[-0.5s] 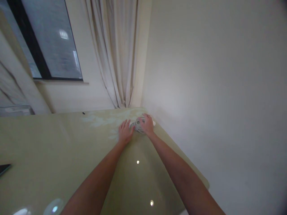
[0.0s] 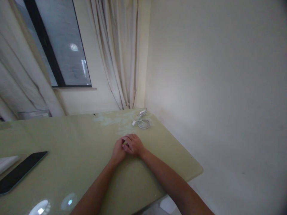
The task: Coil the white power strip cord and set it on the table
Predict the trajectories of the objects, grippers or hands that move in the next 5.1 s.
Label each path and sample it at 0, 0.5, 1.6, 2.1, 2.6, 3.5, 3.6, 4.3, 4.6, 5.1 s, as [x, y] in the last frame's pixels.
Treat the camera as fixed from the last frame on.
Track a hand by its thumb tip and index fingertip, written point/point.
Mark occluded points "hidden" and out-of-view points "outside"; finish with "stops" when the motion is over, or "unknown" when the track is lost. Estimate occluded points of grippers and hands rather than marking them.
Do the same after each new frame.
white power strip with cord: [142, 121] [142, 121] [139, 119] [137, 126] [131, 143] [120, 149] [121, 149] [130, 141] [129, 141] [120, 126]
left hand: [128, 144]/[130, 139] [127, 144]/[131, 140] [127, 142]/[129, 141] [126, 140]/[127, 139] [118, 138]/[118, 132] [97, 130]/[107, 129] [106, 129]/[112, 129] [133, 154]/[134, 153] [129, 142]/[129, 143] [110, 119]/[115, 124]
right hand: [123, 145]/[121, 139] [124, 141]/[125, 140] [140, 127]/[140, 126] [132, 138]/[135, 137] [126, 164]/[133, 158] [121, 179]/[128, 167] [121, 179]/[128, 166] [137, 141]/[139, 146] [133, 143]/[138, 145] [129, 120]/[130, 122]

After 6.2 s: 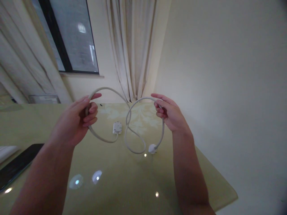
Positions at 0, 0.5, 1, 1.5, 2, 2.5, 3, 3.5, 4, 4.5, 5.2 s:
white power strip with cord: [128, 122] [133, 113] [137, 114] [137, 121] [138, 122] [145, 135] [148, 145] [136, 119] [141, 121] [135, 127] [148, 129]
left hand: [91, 101]/[100, 95] [80, 98]/[89, 93] [97, 102]/[103, 105] [123, 131]/[120, 122] [127, 134]/[124, 130] [122, 121]/[123, 125] [137, 132]/[139, 136] [127, 121]/[129, 121] [125, 116]/[126, 116] [125, 122]/[122, 122] [134, 143]/[138, 143]
right hand: [155, 100]/[152, 97] [167, 88]/[166, 91] [183, 86]/[174, 91] [195, 86]/[182, 90] [194, 88]/[178, 89] [203, 87]/[190, 92] [191, 92]/[182, 92] [144, 102]/[142, 102] [143, 102]/[143, 110] [141, 106]/[142, 115] [160, 89]/[158, 106]

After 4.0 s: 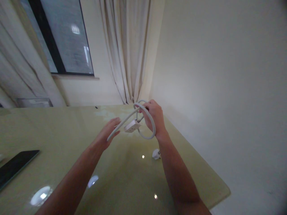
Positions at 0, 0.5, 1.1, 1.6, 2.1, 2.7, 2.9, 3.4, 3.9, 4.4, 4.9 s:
white power strip with cord: [137, 122] [131, 129] [144, 130] [145, 127] [155, 125] [136, 120] [135, 117] [140, 123] [125, 136] [119, 131] [109, 132]
left hand: [120, 118]/[122, 118] [120, 124]/[118, 124] [131, 145]/[134, 144] unknown
right hand: [138, 104]/[139, 111] [137, 108]/[138, 116] [154, 91]/[153, 108] [181, 86]/[167, 107] [197, 93]/[178, 110] [139, 102]/[139, 114] [141, 100]/[139, 113] [136, 103]/[137, 108] [126, 115]/[122, 108] [128, 111]/[124, 100] [126, 110]/[128, 109]

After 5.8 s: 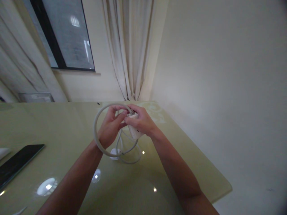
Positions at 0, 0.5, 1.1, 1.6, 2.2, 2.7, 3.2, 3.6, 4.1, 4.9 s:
white power strip with cord: [123, 131] [122, 140] [133, 145] [133, 143] [131, 140] [130, 139] [128, 137] [135, 142] [121, 143] [134, 138]
left hand: [128, 112]/[122, 110] [131, 117]/[131, 110] [124, 134]/[119, 127] [122, 153]/[119, 142] [90, 148]/[91, 147] [121, 151]/[117, 151] [120, 146]/[122, 139] [123, 146]/[129, 155] [110, 140]/[112, 133] [109, 147]/[116, 142]
right hand: [125, 119]/[122, 113] [128, 128]/[132, 123] [143, 136]/[147, 133] [144, 132]/[150, 132] [144, 132]/[149, 134] [142, 133]/[145, 139] [130, 146]/[131, 146] [133, 141]/[132, 138] [144, 134]/[142, 134] [170, 84]/[168, 91]

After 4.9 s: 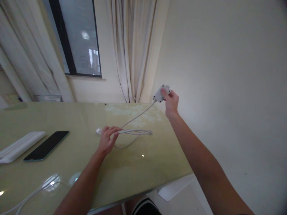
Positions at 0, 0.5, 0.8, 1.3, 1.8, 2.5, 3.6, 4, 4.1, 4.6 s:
white power strip with cord: [137, 125] [133, 125] [127, 126] [121, 127] [100, 126] [104, 127] [129, 127] [139, 103] [139, 103] [131, 109]
left hand: [119, 132]/[123, 131] [110, 129]/[106, 132] [105, 133]/[104, 132] [97, 132]/[99, 133] [85, 126]/[82, 128] [106, 135]/[104, 133] [118, 115]/[117, 116] [130, 107]/[128, 103] [129, 106]/[127, 102] [119, 97]/[120, 95]
right hand: [162, 88]/[161, 93] [189, 98]/[184, 103] [160, 116]/[164, 116] [131, 132]/[131, 125] [109, 131]/[108, 122] [128, 137]/[126, 129] [155, 109]/[154, 109] [169, 94]/[166, 90] [163, 93]/[164, 88] [135, 106]/[140, 98]

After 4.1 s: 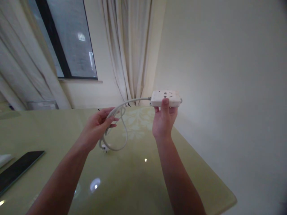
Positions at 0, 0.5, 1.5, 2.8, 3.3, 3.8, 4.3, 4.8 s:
white power strip with cord: [130, 112] [120, 121] [93, 121] [129, 124] [121, 128] [116, 132] [111, 140] [116, 143]
left hand: [118, 116]/[117, 110] [101, 106]/[103, 102] [89, 103]/[83, 94] [124, 123]/[123, 122] [116, 116]/[119, 113] [96, 103]/[93, 108] [73, 97]/[83, 107] [106, 113]/[104, 111]
right hand: [164, 97]/[166, 90] [126, 116]/[134, 103] [95, 144]/[105, 141] [125, 115]/[130, 102] [120, 120]/[120, 114] [131, 109]/[134, 119] [126, 114]/[124, 110] [127, 116]/[126, 118]

